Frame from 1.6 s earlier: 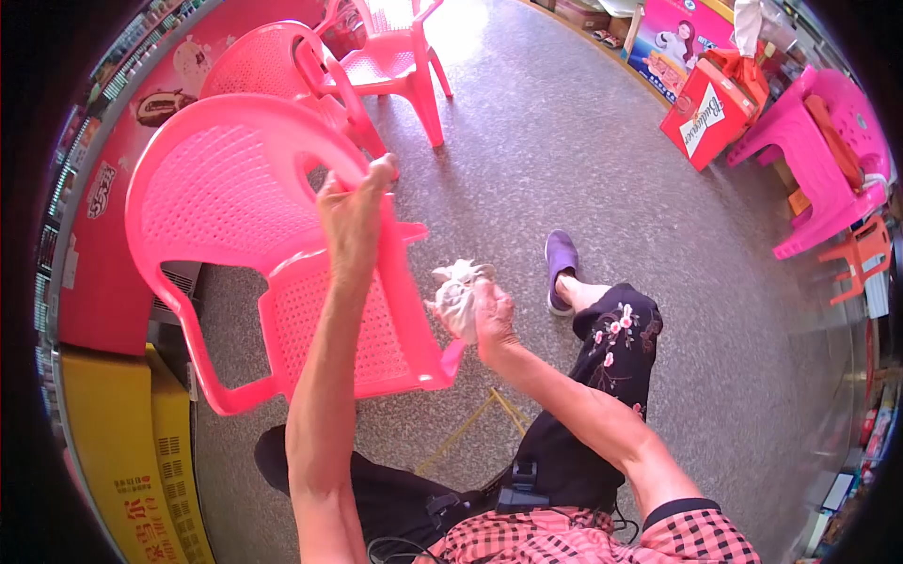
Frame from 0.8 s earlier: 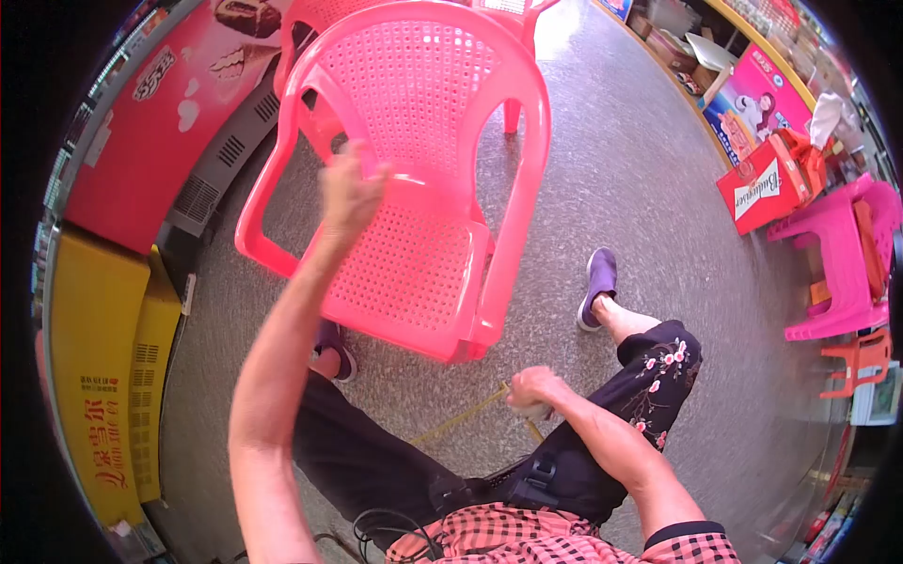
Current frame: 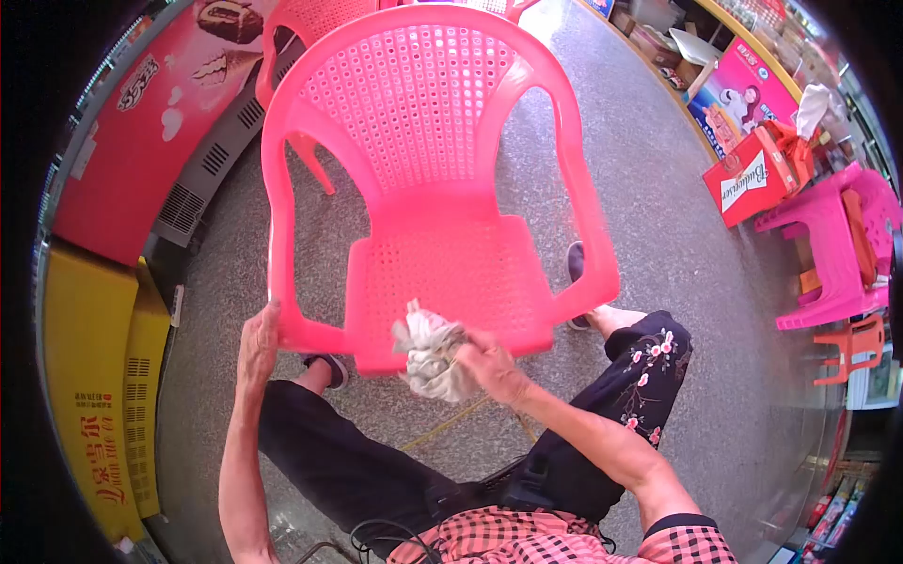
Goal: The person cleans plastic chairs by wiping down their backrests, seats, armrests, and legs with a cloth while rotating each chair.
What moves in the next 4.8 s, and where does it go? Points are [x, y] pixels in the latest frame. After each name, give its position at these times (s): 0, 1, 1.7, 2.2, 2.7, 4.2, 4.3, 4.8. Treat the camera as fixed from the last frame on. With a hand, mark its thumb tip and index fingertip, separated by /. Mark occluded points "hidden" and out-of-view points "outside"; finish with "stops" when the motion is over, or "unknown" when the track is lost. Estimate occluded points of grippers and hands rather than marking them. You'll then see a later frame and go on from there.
pink plastic armchair: [435, 209] [433, 210] [426, 223] [433, 226] [446, 219] [453, 207] [454, 205] [448, 214]
grey-white cleaning cloth: [433, 355] [396, 281] [380, 346] [373, 344] [525, 328] [355, 255] [359, 259] [490, 219]
left hand: [278, 303]/[282, 317] [307, 293]/[273, 268] [305, 292]/[275, 269] [304, 282]/[282, 266] [310, 258]/[272, 219] [321, 264]/[273, 236] [320, 265]/[273, 235] [308, 256]/[286, 229]
right hand: [452, 348]/[434, 340] [401, 269]/[404, 246] [383, 339]/[372, 316] [380, 352]/[373, 319] [530, 337]/[507, 300] [359, 272]/[355, 255] [362, 275]/[356, 264] [500, 237]/[497, 223]

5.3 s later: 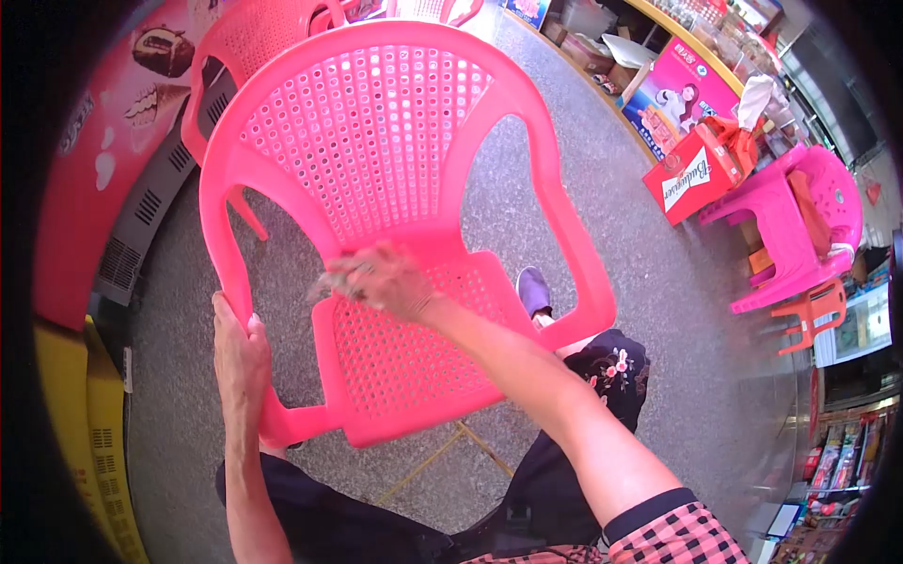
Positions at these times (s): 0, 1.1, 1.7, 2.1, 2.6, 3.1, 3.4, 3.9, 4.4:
pink plastic armchair: [409, 237] [392, 270] [395, 267] [396, 281] [398, 277] [387, 285] [392, 280] [391, 281] [395, 272]
grey-white cleaning cloth: [346, 279] [495, 375] [500, 287] [492, 358] [371, 438] [510, 398] [431, 408] [494, 367] [376, 399]
left hand: [248, 318]/[222, 289] [250, 312]/[231, 293] [250, 307]/[230, 290] [260, 303]/[241, 293] stops
right hand: [360, 288]/[336, 281] [487, 365]/[476, 331] [488, 274]/[501, 265] [494, 360]/[508, 339] [341, 487]/[332, 467] [491, 427]/[487, 401] [375, 442]/[382, 423] [490, 356]/[502, 339] [339, 386]/[354, 375]

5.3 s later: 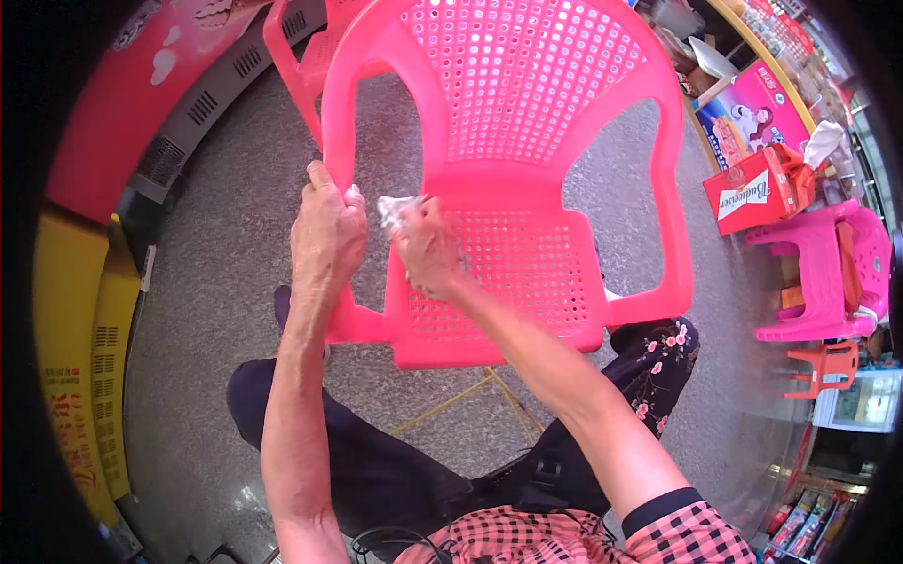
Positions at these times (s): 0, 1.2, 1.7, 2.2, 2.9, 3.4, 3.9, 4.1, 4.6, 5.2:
pink plastic armchair: [494, 188] [546, 116] [508, 154] [532, 155] [493, 165] [488, 154] [502, 169] [503, 160] [485, 181] [465, 203]
grey-white cleaning cloth: [401, 220] [497, 183] [465, 63] [453, 206] [526, 148] [514, 194] [396, 208] [451, 212] [506, 236] [523, 314]
left hand: [350, 190]/[325, 178] [349, 194]/[317, 167] [349, 189]/[317, 167] [348, 184]/[324, 167] [347, 183]/[327, 162] [350, 180]/[327, 164] [350, 180]/[326, 164] [350, 178]/[331, 169] stops
right hand: [397, 231]/[405, 214] [497, 132]/[506, 118] [397, 91]/[386, 52] [444, 172]/[443, 157] [519, 143]/[516, 119] [519, 208]/[528, 171] [400, 220]/[407, 187] [461, 216]/[453, 188] [512, 258]/[523, 222] [541, 317]/[530, 281]

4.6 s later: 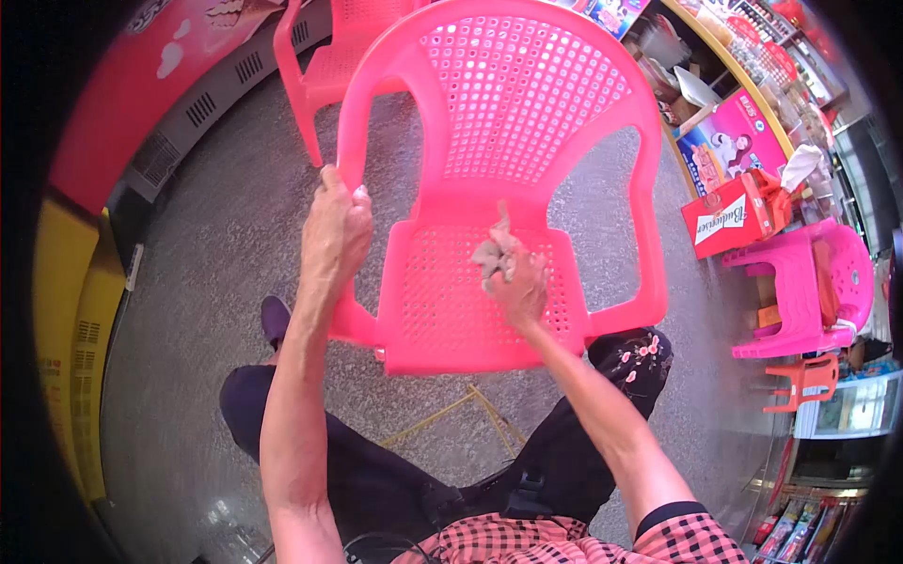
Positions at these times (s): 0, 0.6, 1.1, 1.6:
pink plastic armchair: [483, 202] [464, 221] stops
grey-white cleaning cloth: [495, 255] [509, 330] [405, 369] [459, 368]
right hand: [499, 276]/[511, 243] [526, 332]/[517, 298] [415, 377]/[406, 340] [481, 386]/[463, 351]

